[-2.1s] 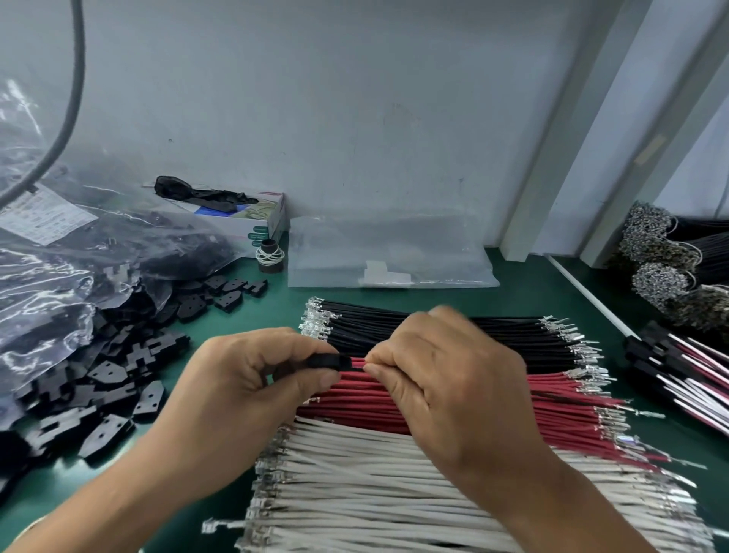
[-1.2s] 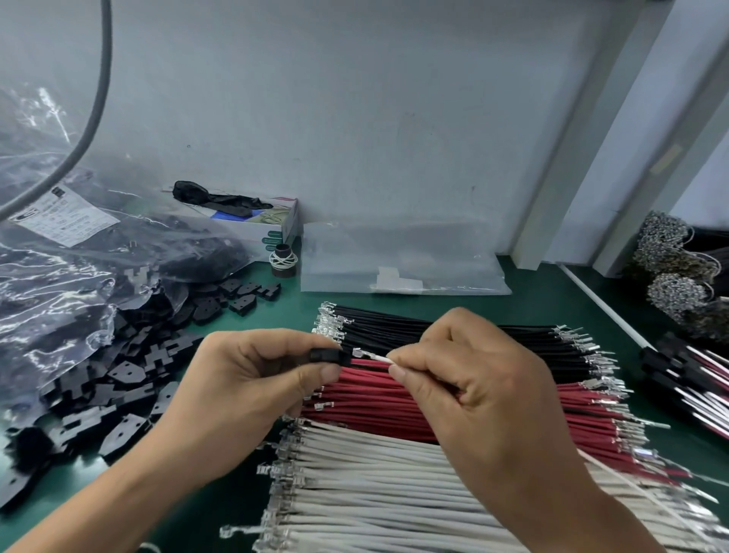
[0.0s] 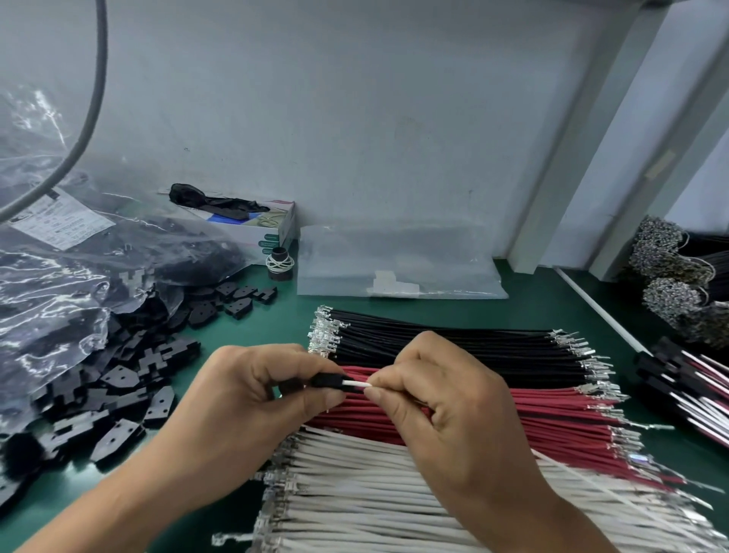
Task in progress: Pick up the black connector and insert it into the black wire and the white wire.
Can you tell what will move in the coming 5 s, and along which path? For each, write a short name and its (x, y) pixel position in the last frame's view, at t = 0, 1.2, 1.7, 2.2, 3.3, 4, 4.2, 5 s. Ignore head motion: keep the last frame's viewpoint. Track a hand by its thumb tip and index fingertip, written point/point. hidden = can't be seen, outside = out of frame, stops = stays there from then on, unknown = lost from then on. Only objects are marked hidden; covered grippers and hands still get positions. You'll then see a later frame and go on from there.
black connector: (328, 381) (225, 428) hidden hidden hidden hidden hidden hidden
black connector: hidden hidden hidden (268, 318) (275, 329) (316, 362) (310, 361) (317, 374)
white wire: (540, 456) (611, 421) hidden hidden hidden hidden hidden hidden
black wire: hidden hidden hidden hidden (535, 307) (518, 398) (515, 394) (501, 400)
left hand: (339, 400)/(350, 383) (267, 339)/(261, 309) (224, 364)/(244, 353) (265, 333)/(274, 314) (282, 344)/(297, 318) (323, 379)/(331, 352) (321, 378)/(330, 353) (338, 394)/(342, 369)
right hand: (369, 380)/(372, 387) (415, 389)/(380, 408) unknown

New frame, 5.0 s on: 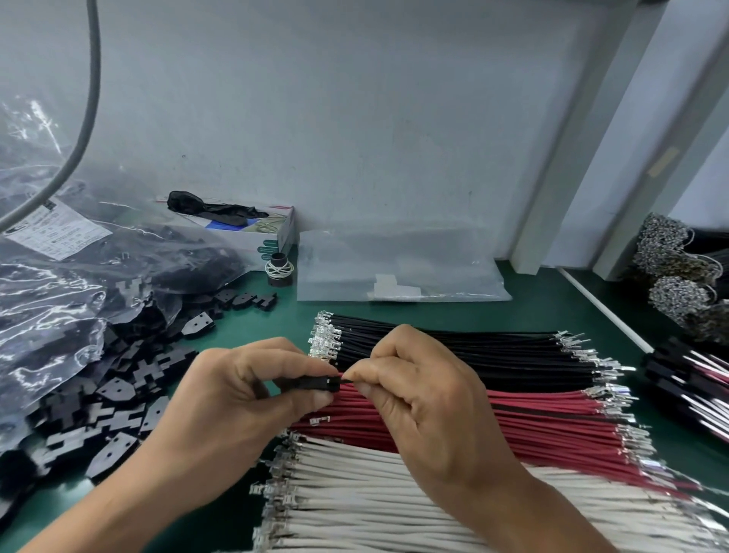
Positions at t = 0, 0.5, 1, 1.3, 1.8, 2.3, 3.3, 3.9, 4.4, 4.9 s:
black connector: (317, 383) (318, 384) (301, 346) (296, 343) (309, 344) (317, 357) (321, 355) (326, 367) (314, 359) (316, 359)
black wire: (507, 407) (505, 411) (482, 358) (481, 357) (509, 365) hidden hidden hidden hidden hidden
red wire: hidden hidden hidden hidden (350, 343) (358, 356) (355, 363) (354, 373) (486, 391) (380, 374)
left hand: (339, 403)/(342, 377) (336, 402)/(346, 382) (310, 363)/(312, 330) (303, 356)/(302, 332) (301, 355)/(301, 332) (301, 362)/(311, 352) (333, 376)/(325, 340) (324, 387)/(327, 363) (314, 375)/(315, 351) (311, 385)/(314, 353)
right hand: (358, 368)/(350, 366) (351, 367)/(353, 374) (352, 397)/(349, 393) (348, 398)/(346, 392) (387, 352)/(360, 330) (381, 352)/(372, 353) (373, 364)/(365, 369) (363, 367)/(370, 374) (342, 452)/(334, 440) (407, 367)/(393, 362)

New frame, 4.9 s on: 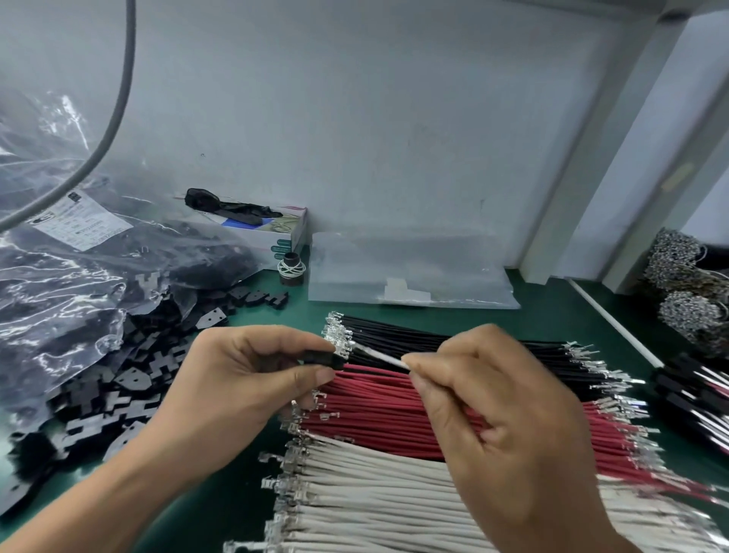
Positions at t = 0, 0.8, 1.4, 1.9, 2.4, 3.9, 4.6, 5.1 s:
black connector: (323, 359) (323, 360) (320, 364) (327, 378) (337, 388) (679, 375) hidden hidden
black connector: hidden hidden hidden hidden hidden hidden (290, 343) (311, 351)
red wire: (393, 375) (374, 372) (372, 373) (363, 377) (369, 380) hidden hidden hidden
white wire: (385, 357) (565, 450) (555, 453) (540, 434) (535, 441) outside hidden hidden
left hand: (325, 382)/(328, 351) (330, 386)/(333, 355) (328, 393)/(334, 364) (339, 402)/(345, 374) (352, 402)/(352, 376) (216, 329)/(209, 337) (288, 360)/(301, 331) (320, 371)/(329, 343)
right hand: (422, 369)/(408, 363) (399, 377)/(392, 377) (394, 374)/(387, 380) (394, 376)/(391, 380) (382, 381)/(384, 392) outside (376, 334)/(377, 333) (422, 344)/(419, 341)

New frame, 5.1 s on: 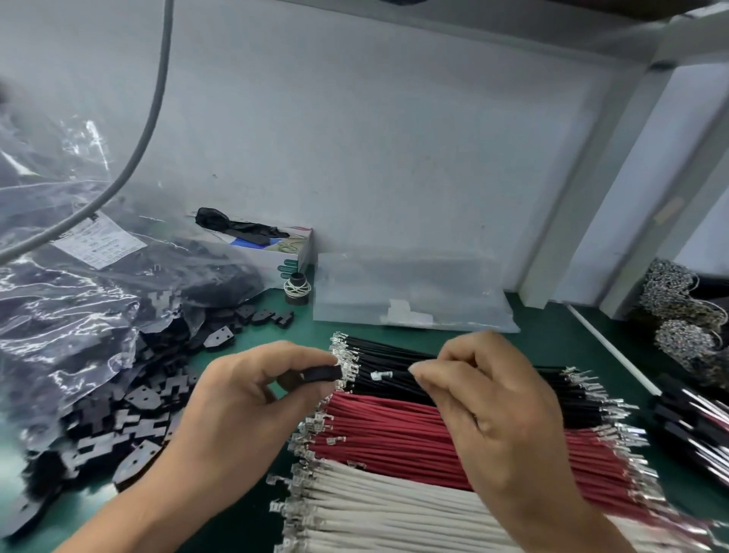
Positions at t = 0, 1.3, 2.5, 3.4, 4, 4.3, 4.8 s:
black connector: (321, 373) (351, 411) (317, 365) (331, 381) (338, 396) (339, 401) (346, 398)
black wire: (402, 374) (541, 455) (516, 410) hidden hidden hidden hidden
red wire: hidden hidden hidden (377, 384) (361, 399) (371, 409) (376, 404)
left hand: (328, 393)/(339, 366) (363, 433)/(369, 409) (328, 378)/(330, 352) (333, 386)/(339, 379) (337, 382)/(347, 387) (348, 422)/(353, 385) (352, 419)/(357, 385)
right hand: (428, 369)/(425, 366) (387, 407)/(385, 407) (374, 430)/(374, 430) (401, 385)/(394, 377) (381, 401)/(373, 392) (386, 407)/(384, 409) (389, 399)/(396, 403)

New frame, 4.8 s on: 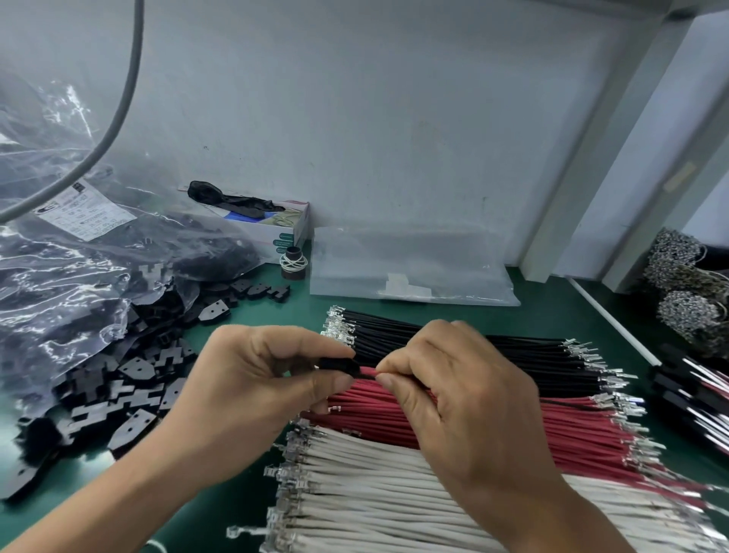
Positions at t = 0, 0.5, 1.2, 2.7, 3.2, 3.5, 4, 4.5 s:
black connector: (338, 366) (320, 355) (322, 357) (315, 337) (495, 237) (676, 369) hidden hidden
black connector: hidden hidden hidden hidden hidden hidden (257, 319) (276, 322)
red wire: (369, 372) (500, 398) (367, 366) hidden (577, 253) outside hidden hidden
white wire: hidden hidden (550, 440) (539, 404) (593, 250) outside hidden hidden
left hand: (345, 387)/(350, 353) (336, 374)/(335, 340) (334, 382)/(335, 347) (316, 339)/(319, 307) (221, 347)/(228, 340) unknown
right hand: (382, 367)/(389, 371) (344, 446)/(348, 421) (390, 369)/(385, 372) (394, 358)/(389, 351) (651, 253)/(624, 244) outside (447, 325)/(436, 314) (386, 331)/(379, 331)

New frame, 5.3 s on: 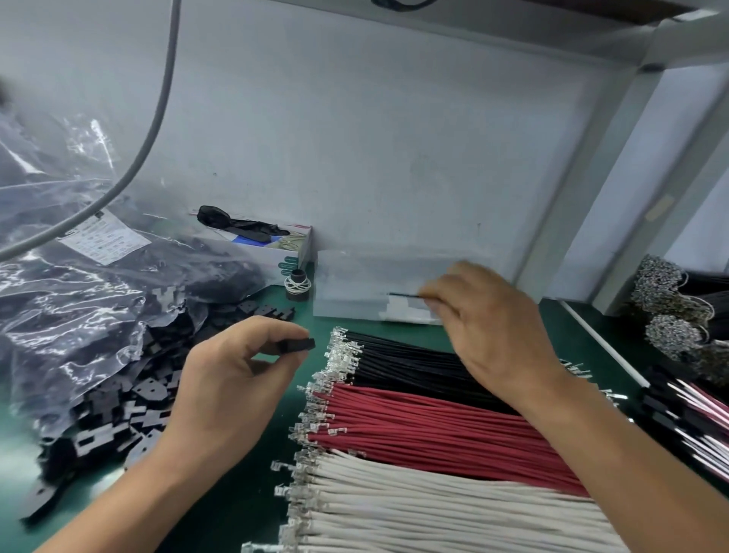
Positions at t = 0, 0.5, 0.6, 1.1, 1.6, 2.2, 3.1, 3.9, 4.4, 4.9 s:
black connector: (295, 344) (350, 382) (354, 390) (349, 394) (348, 395) (354, 403) (331, 365) (347, 385) (360, 391) (353, 399)
black wire: (412, 296) (410, 369) (406, 378) (395, 400) (385, 399) (381, 404) (535, 413) hidden hidden hidden
red wire: hidden hidden hidden hidden hidden hidden (377, 389) (546, 415) (545, 446) (378, 414)
left hand: (302, 358)/(309, 340) (354, 409)/(356, 374) (359, 416)/(359, 384) (363, 417)/(363, 387) (363, 414)/(368, 391) (366, 422)/(373, 400) (342, 374)/(333, 353) (346, 388)/(341, 377) (365, 397)/(356, 368) (373, 419)/(366, 395)
right hand: (430, 298)/(424, 297) (445, 377)/(431, 363) (441, 379)/(426, 372) (422, 394)/(410, 396) (410, 393)/(400, 398) (393, 393)/(393, 404) (401, 393)/(391, 395) (424, 390)/(406, 394) (399, 393)/(393, 394) (390, 407)/(393, 416)

